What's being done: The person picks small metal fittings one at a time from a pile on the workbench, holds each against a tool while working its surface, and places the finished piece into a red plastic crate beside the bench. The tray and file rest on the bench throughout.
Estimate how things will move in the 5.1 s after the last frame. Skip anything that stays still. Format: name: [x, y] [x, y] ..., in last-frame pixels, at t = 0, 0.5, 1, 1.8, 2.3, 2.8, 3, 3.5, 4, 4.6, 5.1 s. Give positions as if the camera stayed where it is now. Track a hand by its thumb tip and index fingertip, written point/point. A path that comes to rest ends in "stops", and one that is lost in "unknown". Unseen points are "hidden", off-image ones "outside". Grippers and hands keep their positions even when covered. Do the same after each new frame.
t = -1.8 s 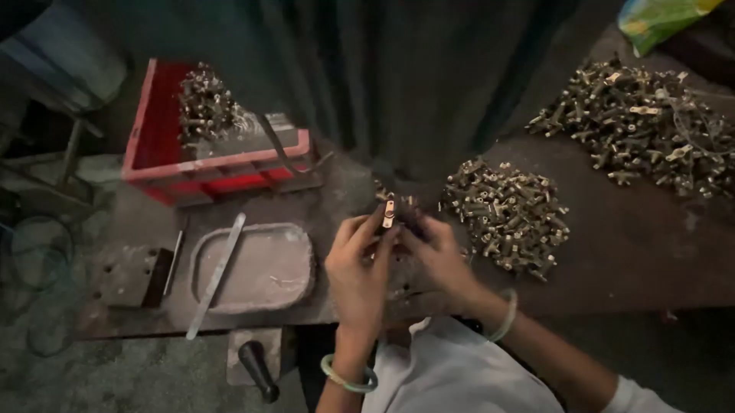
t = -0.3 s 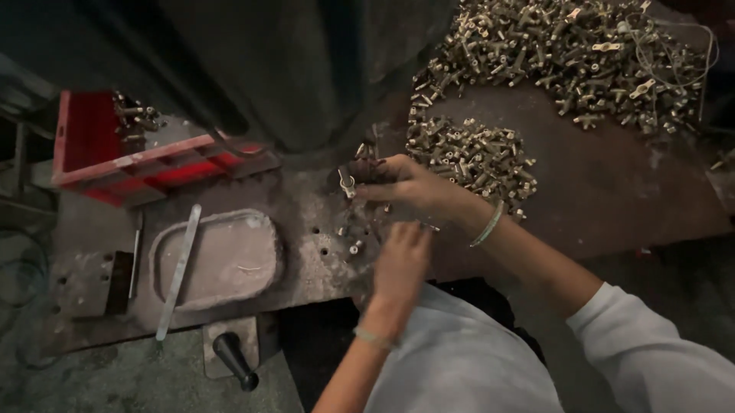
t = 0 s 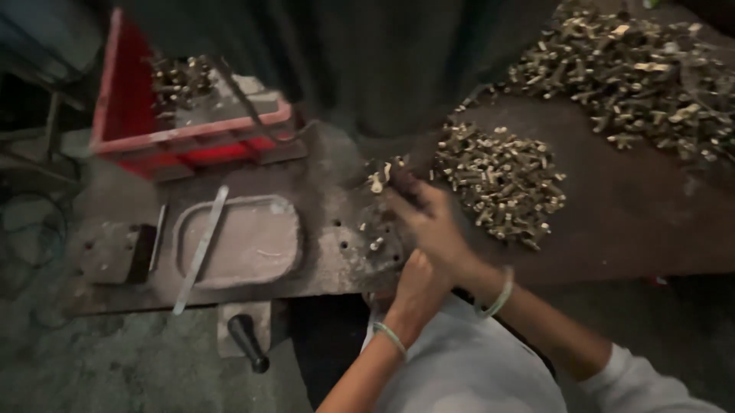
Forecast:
dark holding block: [403, 181] [399, 181] [402, 184] [406, 187] [403, 189] [402, 188] [400, 186] [389, 252] [388, 230] [409, 197] [404, 181]
brass valve fitting: [381, 178] [381, 182] [381, 184] [383, 187] [382, 189] [381, 186] [381, 187] [372, 248] hidden hidden hidden
brass valve fitting: [394, 240] [281, 257] [264, 256] [353, 282] [345, 269] [335, 256] [330, 228] [344, 239] [353, 247] [383, 203] [383, 184]
left hand: [449, 271]/[452, 261] [293, 266]/[293, 252] [273, 253]/[271, 243] [367, 280]/[360, 272] [364, 247]/[362, 230] [350, 252]/[334, 231] [338, 245]/[313, 213] [368, 253]/[360, 238] [355, 258]/[344, 236] [388, 247]/[385, 232] [460, 200]/[466, 187]
right hand: [390, 195]/[381, 188] [389, 198]/[381, 193] [387, 199]/[380, 205] [390, 203]/[383, 200] [387, 204]/[382, 197] [388, 201]/[382, 206] [391, 201]/[382, 204] [388, 274]/[378, 261] [391, 253]/[394, 240] [393, 205]/[390, 211] [389, 201]/[384, 200]

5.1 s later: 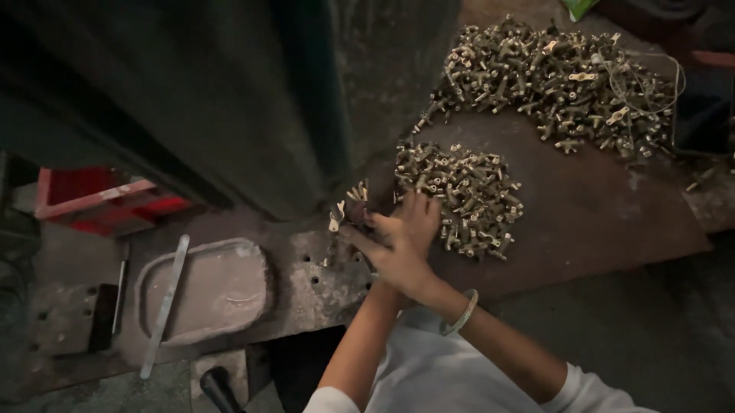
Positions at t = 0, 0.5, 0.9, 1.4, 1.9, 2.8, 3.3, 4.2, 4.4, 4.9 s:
brass valve fitting: hidden hidden hidden [329, 260] [296, 276] [239, 304] [326, 321] hidden hidden [301, 283]
left hand: [422, 218]/[426, 205] [387, 229]/[389, 212] [407, 231]/[356, 214] [337, 287]/[331, 264] [412, 262]/[409, 252] [240, 301]/[240, 290] [331, 325]/[322, 318] [347, 294]/[331, 267] [330, 273]/[316, 258] [317, 288]/[300, 267]

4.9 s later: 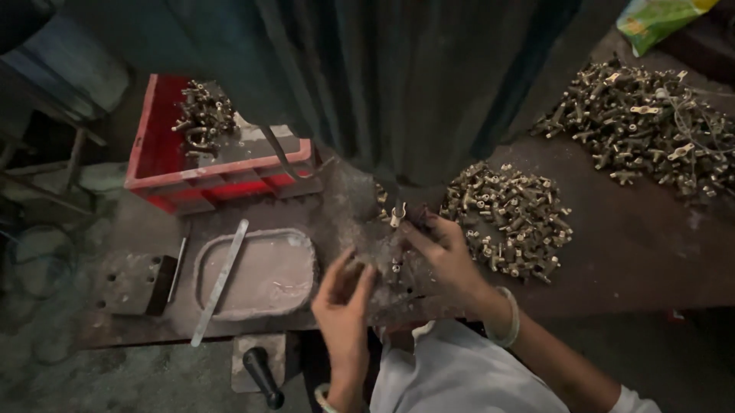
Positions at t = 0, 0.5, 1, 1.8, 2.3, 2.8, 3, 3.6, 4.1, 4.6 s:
dark holding block: [418, 218] [422, 246] [407, 251] [422, 230] [417, 209] [411, 206] [413, 207] [419, 211] stops
brass valve fitting: [397, 216] [402, 248] [276, 246] hidden hidden hidden hidden hidden hidden hidden
brass valve fitting: [355, 267] [369, 255] [379, 243] [397, 223] [396, 213] [393, 207] [394, 209] [398, 211] stops
brass valve fitting: hidden hidden hidden hidden hidden hidden hidden [443, 347] [288, 286] [302, 285]
left hand: [370, 274]/[355, 253] [375, 272]/[376, 249] [281, 250]/[270, 224] [420, 264]/[412, 239] [435, 268]/[428, 247] [438, 225]/[406, 220] [466, 212]/[464, 206] [442, 335]/[452, 325] [291, 285]/[290, 274] [299, 289]/[301, 281]
right hand: [405, 230]/[398, 234] [411, 259]/[404, 257] [422, 284]/[404, 274] [407, 229]/[401, 224] [405, 228]/[400, 223] [403, 224]/[403, 212] [406, 227]/[407, 214] [406, 227]/[398, 221] [406, 230]/[398, 225] [407, 228]/[399, 228]

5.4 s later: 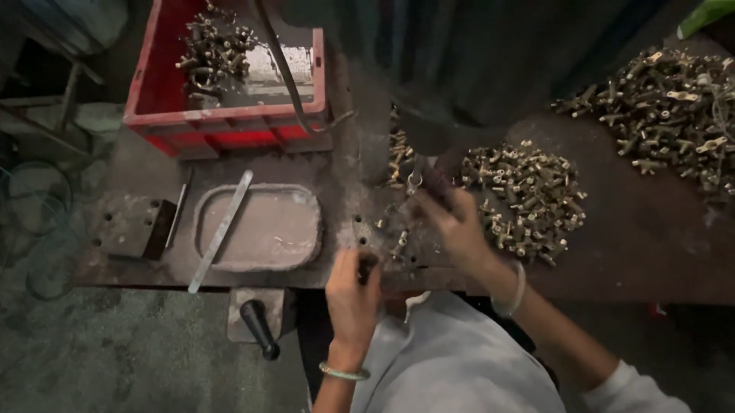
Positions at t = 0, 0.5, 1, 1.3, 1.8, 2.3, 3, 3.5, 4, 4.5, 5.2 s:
dark holding block: [435, 181] [438, 184] [432, 191] [431, 200] [422, 274] [422, 226] [431, 194] [444, 181] [441, 185] [436, 173] [434, 184]
brass valve fitting: [413, 180] [418, 181] [412, 187] [409, 197] [399, 296] hidden hidden hidden hidden hidden hidden
brass valve fitting: [365, 264] [366, 250] [368, 235] [377, 232] [391, 228] [404, 224] [409, 190] [423, 181] [415, 189] [414, 178] [413, 183]
brass valve fitting: hidden hidden hidden hidden hidden hidden hidden [453, 255] hidden hidden [299, 244]
left hand: [378, 267]/[372, 260] [390, 234]/[384, 218] [377, 241]/[363, 217] [406, 226]/[417, 199] [382, 267]/[382, 257] [403, 237]/[394, 214] [462, 253]/[458, 238] [444, 266]/[448, 245] [425, 273]/[437, 245] [439, 243]/[444, 219] [302, 246]/[300, 235]
right hand: [418, 198]/[408, 202] [420, 195]/[412, 201] [418, 201]/[409, 203] [423, 216]/[413, 208] [426, 300]/[420, 286] [419, 241]/[416, 220] [417, 197]/[409, 190] [427, 193]/[421, 197] [428, 200]/[421, 193] [425, 195]/[416, 189] [419, 201]/[413, 201]

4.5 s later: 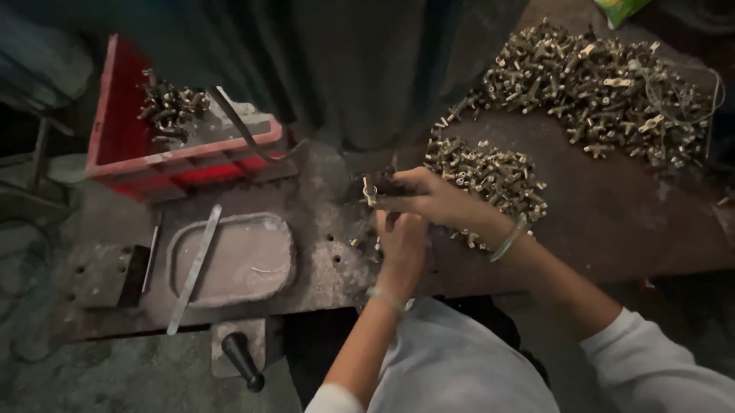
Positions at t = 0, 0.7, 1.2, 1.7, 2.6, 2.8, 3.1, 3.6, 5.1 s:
dark holding block: [389, 185] [390, 195] [390, 192] [389, 191] [390, 196] [391, 198] [394, 228] [395, 253] [388, 186]
brass valve fitting: [369, 192] [371, 196] [372, 191] [370, 192] [374, 198] [372, 198] [376, 229] [290, 225] hidden
brass valve fitting: hidden [266, 271] [302, 271] [361, 281] [342, 274] [325, 228] hidden hidden [368, 193]
left hand: [405, 251]/[406, 228] [269, 273]/[266, 262] [305, 277]/[304, 266] [371, 276]/[361, 271] [353, 277]/[342, 260] [336, 247]/[315, 220] [341, 240]/[346, 217] [279, 256]/[276, 239] [407, 264]/[402, 253]
right hand: [382, 207]/[373, 202] [379, 213]/[374, 214] [378, 207]/[370, 209] [377, 208]/[373, 210] [382, 215]/[375, 209] [381, 213]/[374, 212] [387, 240]/[381, 233] [406, 285]/[401, 265] [381, 208]/[375, 207]

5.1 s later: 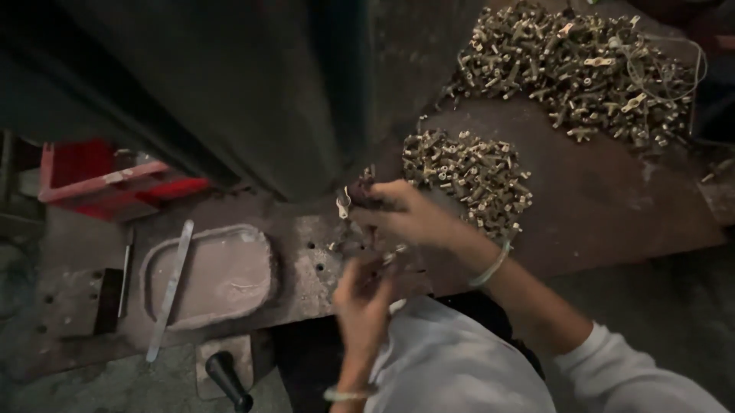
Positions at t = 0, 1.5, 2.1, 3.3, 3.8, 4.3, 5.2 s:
dark holding block: [364, 194] [363, 201] [363, 203] [363, 201] [367, 203] [364, 263] [365, 210]
brass valve fitting: [343, 203] [347, 203] [346, 207] [346, 205] [348, 205] [351, 267] hidden
brass valve fitting: [388, 259] [244, 285] [336, 309] [314, 281] [290, 252] [312, 233] [342, 207]
left hand: [390, 272]/[384, 261] [244, 288]/[244, 277] [346, 310]/[336, 306] [325, 288]/[313, 272] [283, 279]/[271, 242] [337, 277]/[329, 261] [330, 230]/[318, 212]
right hand: [358, 218]/[353, 216] [353, 219]/[346, 217] [353, 221]/[349, 222] [356, 221]/[351, 219] [358, 221]/[349, 217] [368, 291]/[359, 271] [354, 226]/[348, 222]

